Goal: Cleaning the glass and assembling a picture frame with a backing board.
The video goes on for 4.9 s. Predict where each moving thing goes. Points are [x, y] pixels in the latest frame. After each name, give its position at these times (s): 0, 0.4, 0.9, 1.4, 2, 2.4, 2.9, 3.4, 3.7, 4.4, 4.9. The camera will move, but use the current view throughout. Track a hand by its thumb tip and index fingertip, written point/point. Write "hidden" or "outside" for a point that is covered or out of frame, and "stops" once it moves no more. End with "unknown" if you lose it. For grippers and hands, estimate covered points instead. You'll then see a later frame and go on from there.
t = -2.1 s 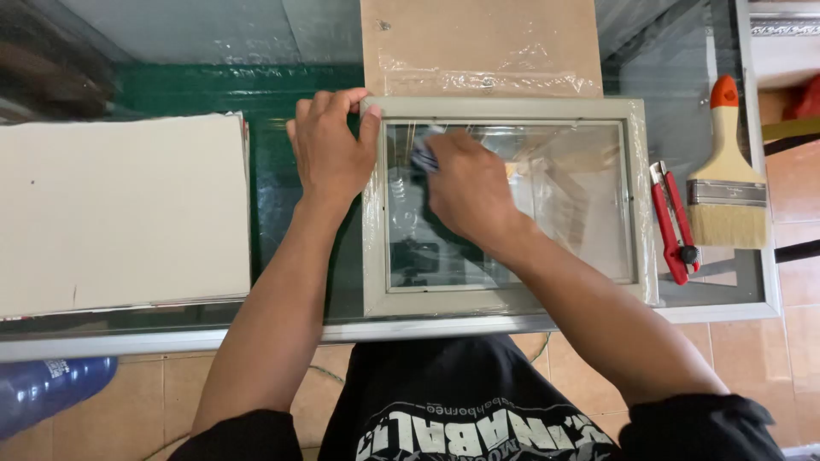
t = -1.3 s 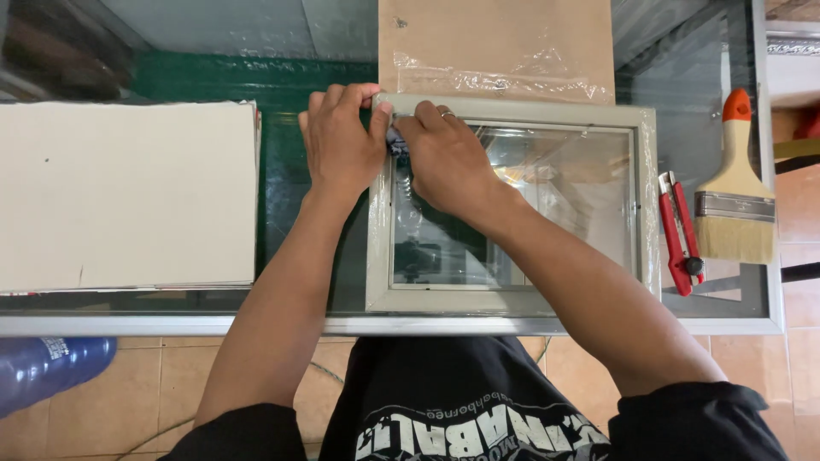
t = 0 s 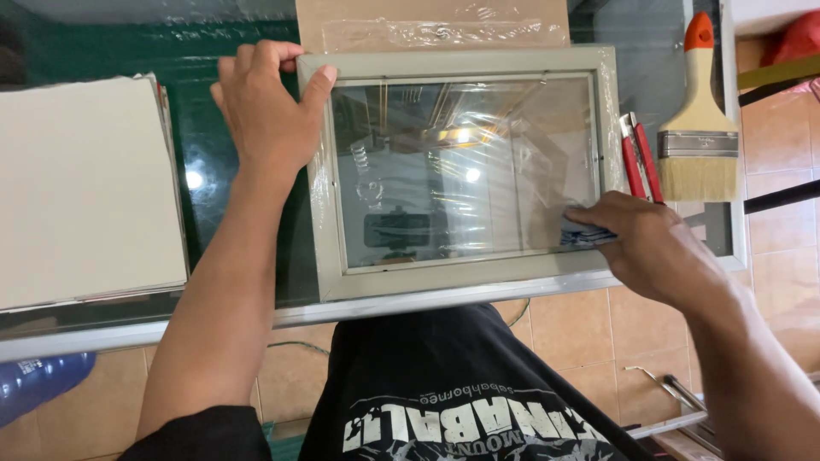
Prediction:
blue-grey cleaning cloth: [583, 232] [355, 255] [449, 191] [559, 132] [553, 91] [411, 100] [343, 122] [463, 129] [343, 116] [352, 263] [334, 116]
left hand: [326, 72]/[297, 53] [329, 74]/[299, 55] [325, 73]/[298, 57] [325, 76]/[300, 63] [323, 73]/[303, 61] [315, 73]/[301, 61] [317, 72]/[301, 65] [314, 73]/[298, 65] stops
right hand: [617, 245]/[575, 215] [385, 258]/[346, 231] [480, 203]/[456, 160] [567, 153]/[581, 143] [563, 111]/[575, 108] [435, 121]/[431, 96] [365, 149]/[362, 133] [482, 147]/[468, 114] [374, 111]/[331, 98] [382, 257]/[347, 261] [367, 119]/[339, 97]

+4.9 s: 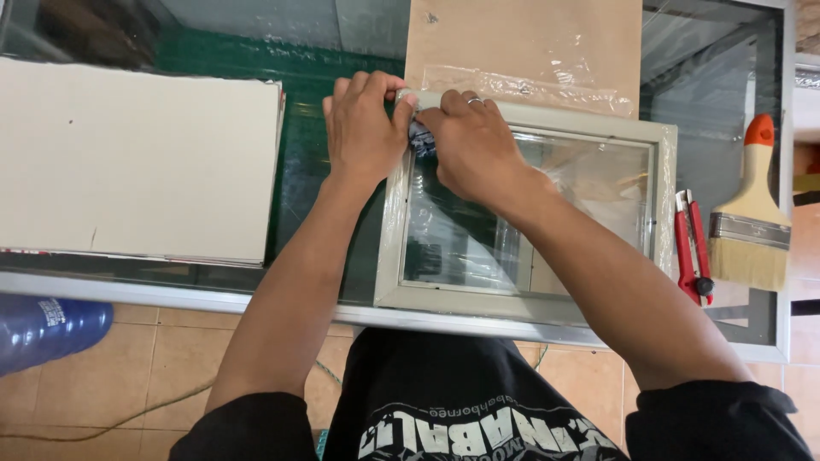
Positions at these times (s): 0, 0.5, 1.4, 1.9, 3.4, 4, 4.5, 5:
blue-grey cleaning cloth: [422, 138] [523, 149] [647, 202] [654, 306] [423, 217] [452, 172] [616, 165] [420, 215]
right hand: [450, 146]/[430, 123] [538, 168]/[528, 133] [660, 218]/[657, 223] [700, 315]/[654, 301] [449, 221]/[433, 199] [480, 199]/[477, 188] [624, 193]/[636, 187] [451, 211]/[424, 202]

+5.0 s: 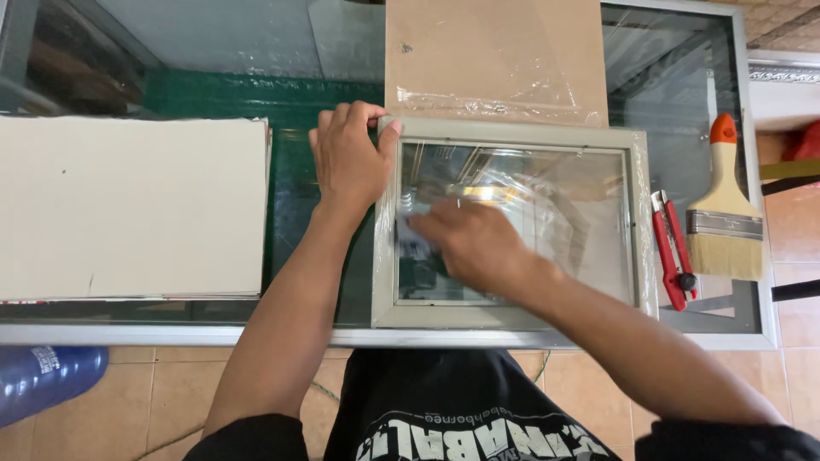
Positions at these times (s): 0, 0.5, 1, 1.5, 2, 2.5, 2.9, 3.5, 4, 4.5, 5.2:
blue-grey cleaning cloth: [411, 234] [481, 200] [611, 178] [537, 162] [421, 185] [616, 197] [475, 214] [447, 250] [597, 187] [541, 223] [494, 169]
right hand: [440, 229]/[414, 221] [501, 212]/[498, 195] [609, 200]/[631, 196] [547, 180]/[553, 161] [434, 200]/[431, 187] [622, 217]/[628, 207] [495, 228]/[489, 197] [459, 265]/[453, 236] [628, 197]/[601, 174] [556, 221]/[536, 209] [523, 168]/[498, 159]

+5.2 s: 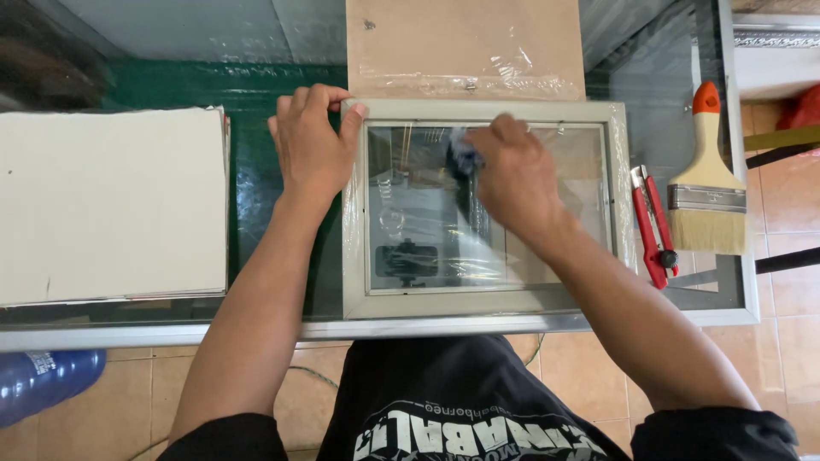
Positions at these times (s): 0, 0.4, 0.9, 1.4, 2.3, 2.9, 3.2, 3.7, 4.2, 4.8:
blue-grey cleaning cloth: [464, 152] [431, 143] [383, 166] [478, 256] [581, 168] [558, 139] [571, 152] [481, 165] [383, 150] [455, 197]
left hand: [362, 111]/[345, 104] [363, 114]/[348, 108] [364, 112]/[349, 104] [361, 113]/[348, 106] [364, 111]/[348, 105] [361, 109]/[348, 105] [360, 109]/[348, 105] [362, 113]/[347, 107] [365, 112]/[350, 105] [406, 155]/[400, 132]
right hand: [493, 150]/[468, 141] [458, 139]/[433, 126] [406, 156]/[388, 157] [507, 267]/[472, 244] [589, 189]/[601, 179] [568, 160]/[568, 140] [576, 177]/[586, 163] [501, 180]/[495, 159] [409, 147]/[388, 140] [453, 210]/[454, 179]

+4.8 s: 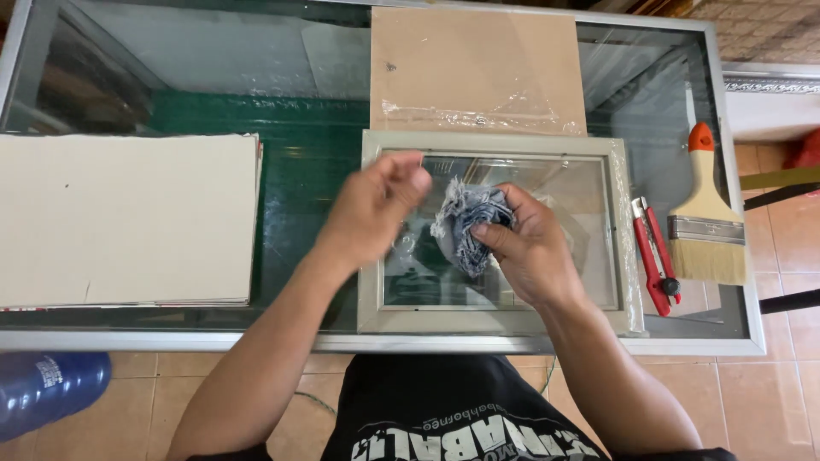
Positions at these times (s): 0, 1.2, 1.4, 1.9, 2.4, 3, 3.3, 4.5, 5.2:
blue-grey cleaning cloth: [469, 224] [421, 182] [424, 178] [536, 175] [421, 184] [581, 181] [608, 172] [456, 267] [432, 228]
left hand: [425, 184]/[419, 163] [425, 204]/[425, 179] [432, 200]/[430, 170] [552, 203]/[569, 175] [456, 232]/[439, 188] [601, 244]/[594, 196] [611, 205]/[607, 185] [426, 279]/[462, 279] [411, 241]/[439, 249]
right hand: [467, 236]/[469, 207] outside/[545, 448] [600, 269]/[570, 264] [610, 132]/[588, 127] [610, 135]/[592, 127] [638, 134]/[595, 128] [654, 134]/[607, 128] [618, 138]/[597, 123] [627, 135]/[605, 119]

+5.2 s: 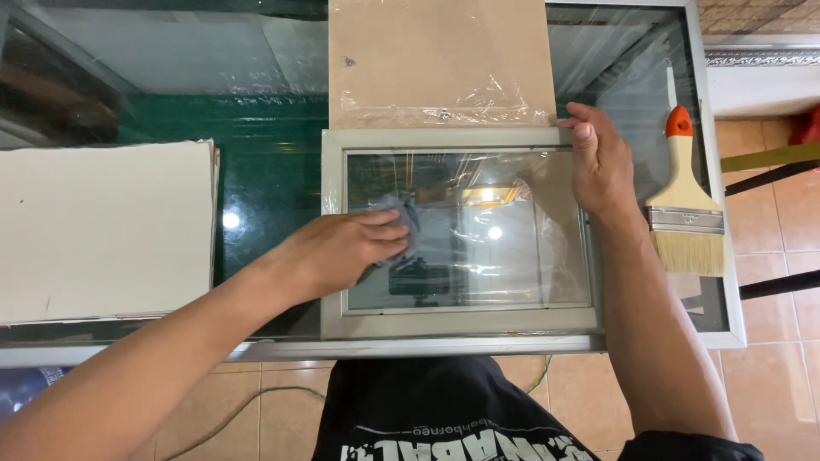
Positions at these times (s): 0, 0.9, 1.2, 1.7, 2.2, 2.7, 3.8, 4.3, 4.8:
blue-grey cleaning cloth: [396, 228] [372, 217] [536, 204] [412, 182] [539, 174] [374, 180] [492, 174] [553, 240] [478, 268]
left hand: [375, 242]/[404, 248] [346, 226]/[385, 227] [515, 208]/[533, 223] [393, 193]/[428, 191] [524, 192]/[529, 190] [374, 194]/[370, 185] [479, 185]/[475, 179] [535, 236]/[533, 240] [390, 183]/[386, 159]
right hand: [587, 122]/[569, 106] [586, 122]/[568, 108] [584, 125]/[567, 111] [583, 127]/[569, 112] [582, 124]/[566, 110] [568, 121]/[558, 110] [578, 122]/[556, 112] [577, 123]/[555, 114] [482, 299]/[473, 262]

